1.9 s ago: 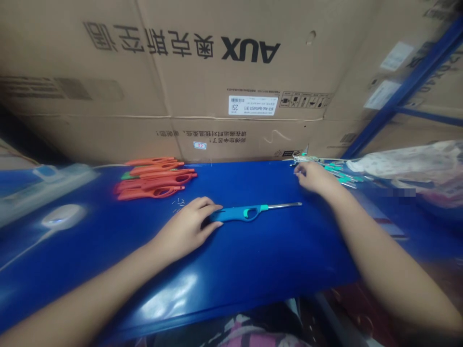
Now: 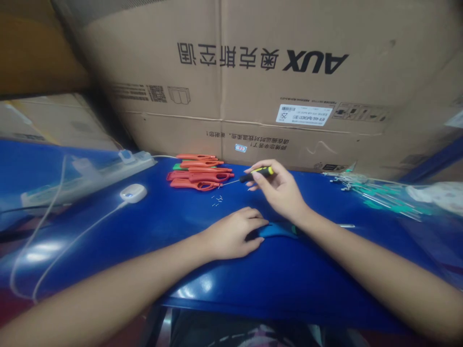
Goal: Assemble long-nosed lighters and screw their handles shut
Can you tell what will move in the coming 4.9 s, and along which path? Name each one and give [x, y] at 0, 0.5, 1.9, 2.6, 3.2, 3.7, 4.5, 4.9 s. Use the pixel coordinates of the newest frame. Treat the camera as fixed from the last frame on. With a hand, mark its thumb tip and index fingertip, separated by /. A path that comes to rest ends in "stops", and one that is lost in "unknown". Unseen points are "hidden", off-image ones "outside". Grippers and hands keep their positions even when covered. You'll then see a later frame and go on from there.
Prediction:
blue long-nosed lighter: [285, 230] [302, 237] [303, 233] [301, 235] [298, 234] [300, 234] [295, 234] [292, 235]
black and yellow screwdriver: [250, 177] [311, 184] [308, 197] [305, 218] [323, 205] [324, 201] [314, 208] [304, 210]
left hand: [262, 240]/[272, 226] [272, 249]/[284, 234] [274, 237]/[278, 240] [274, 252]/[273, 252] [278, 248]/[275, 227] [273, 237]/[276, 239] [277, 250]/[281, 224] [272, 247]/[278, 227]
right hand: [254, 173]/[254, 169] [320, 170]/[318, 170] [315, 181]/[314, 180] [297, 237]/[305, 196] [308, 221]/[347, 181] [314, 212]/[349, 175] [299, 223]/[332, 184] [292, 228]/[315, 189]

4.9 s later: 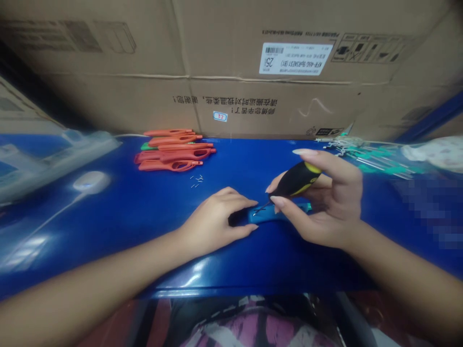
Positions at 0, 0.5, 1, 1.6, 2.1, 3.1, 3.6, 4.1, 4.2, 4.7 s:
black and yellow screwdriver: [289, 184] [284, 188] [283, 185] [283, 179] [283, 179] [274, 178] [291, 180] [286, 179] [284, 180] [290, 189]
left hand: [256, 226]/[262, 205] [255, 225]/[261, 209] [255, 226]/[260, 207] [256, 227]/[261, 208] [256, 228]/[261, 209] [261, 230]/[267, 209] [264, 229]/[271, 206] [264, 229]/[272, 209] stops
right hand: [275, 206]/[302, 154] [272, 210]/[296, 160] [273, 204]/[293, 157] [270, 197]/[289, 146] [271, 198]/[289, 151] [273, 194]/[273, 151] [271, 189]/[273, 151] [298, 176]/[281, 140] [292, 176]/[277, 148] [281, 194]/[277, 167]

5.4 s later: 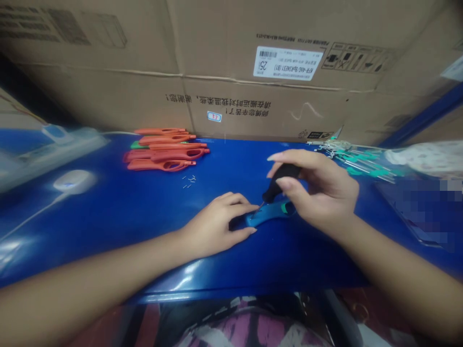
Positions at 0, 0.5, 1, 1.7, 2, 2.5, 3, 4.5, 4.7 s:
right hand: [279, 183]/[273, 161] [276, 186]/[273, 148] [292, 178]/[270, 152] [286, 179]/[271, 152] [282, 188]/[273, 161] [286, 177]/[268, 145] [279, 192]/[267, 173] [274, 198]/[263, 172] [286, 187]/[264, 161]

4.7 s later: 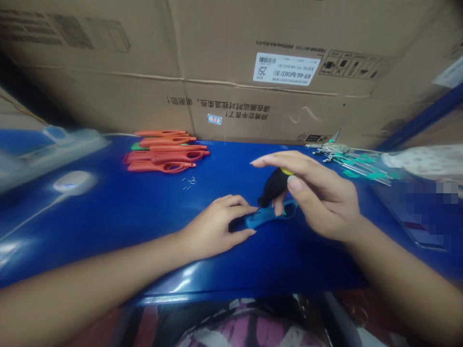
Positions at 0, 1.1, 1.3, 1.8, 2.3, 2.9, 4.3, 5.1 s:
left hand: [256, 232]/[261, 213] [256, 232]/[262, 214] [256, 232]/[262, 214] [255, 231]/[262, 213] [255, 232]/[262, 213] [254, 231]/[261, 214] [256, 231]/[263, 214] [256, 231]/[256, 223]
right hand: [285, 189]/[264, 163] [283, 195]/[261, 170] [277, 199]/[270, 181] [274, 199]/[264, 170] [284, 184]/[263, 158] [267, 202]/[260, 182] [278, 200]/[257, 173] [270, 205]/[252, 192]

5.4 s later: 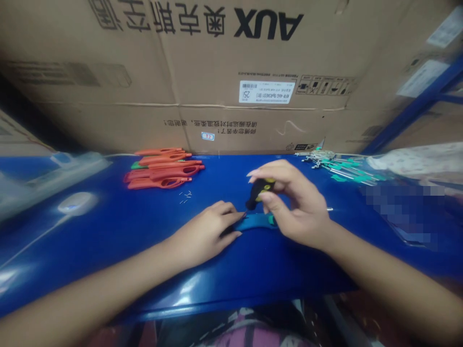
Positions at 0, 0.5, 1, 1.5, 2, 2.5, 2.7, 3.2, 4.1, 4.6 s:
blue long-nosed lighter: [265, 221] [262, 212] [258, 167] [252, 156] stops
black and yellow screwdriver: hidden [311, 167] [319, 178] [316, 177] [313, 176] [318, 181] stops
left hand: [240, 232]/[249, 219] [232, 218]/[238, 209] [232, 170]/[234, 165] [237, 162]/[235, 154] [236, 161]/[237, 158] [195, 167]/[191, 170] [192, 174]/[188, 171] [190, 174]/[188, 176] [195, 177]/[194, 179] [189, 172]/[188, 175]
right hand: [263, 196]/[253, 178] [306, 169]/[302, 157] [318, 190]/[308, 181] [312, 187]/[306, 181] [307, 184]/[305, 180] [277, 190]/[273, 188] [268, 195]/[264, 196] stops

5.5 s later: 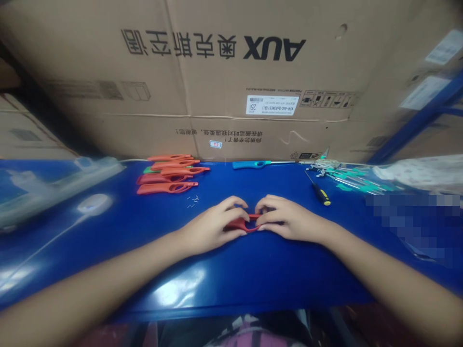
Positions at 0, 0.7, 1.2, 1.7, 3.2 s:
red lighter handle half: [244, 223] [252, 210] [252, 204] [258, 203] [259, 230]
red lighter handle half: [244, 227] [252, 215] [251, 212] [249, 211] [250, 208]
left hand: [244, 233]/[249, 224] [238, 218]/[241, 203] [237, 218]/[239, 200] [238, 215]/[240, 199] [238, 215]/[244, 203]
right hand: [261, 228]/[257, 229] [274, 217]/[270, 218] [275, 205]/[269, 202] [275, 198]/[281, 201] [267, 214]/[265, 216]

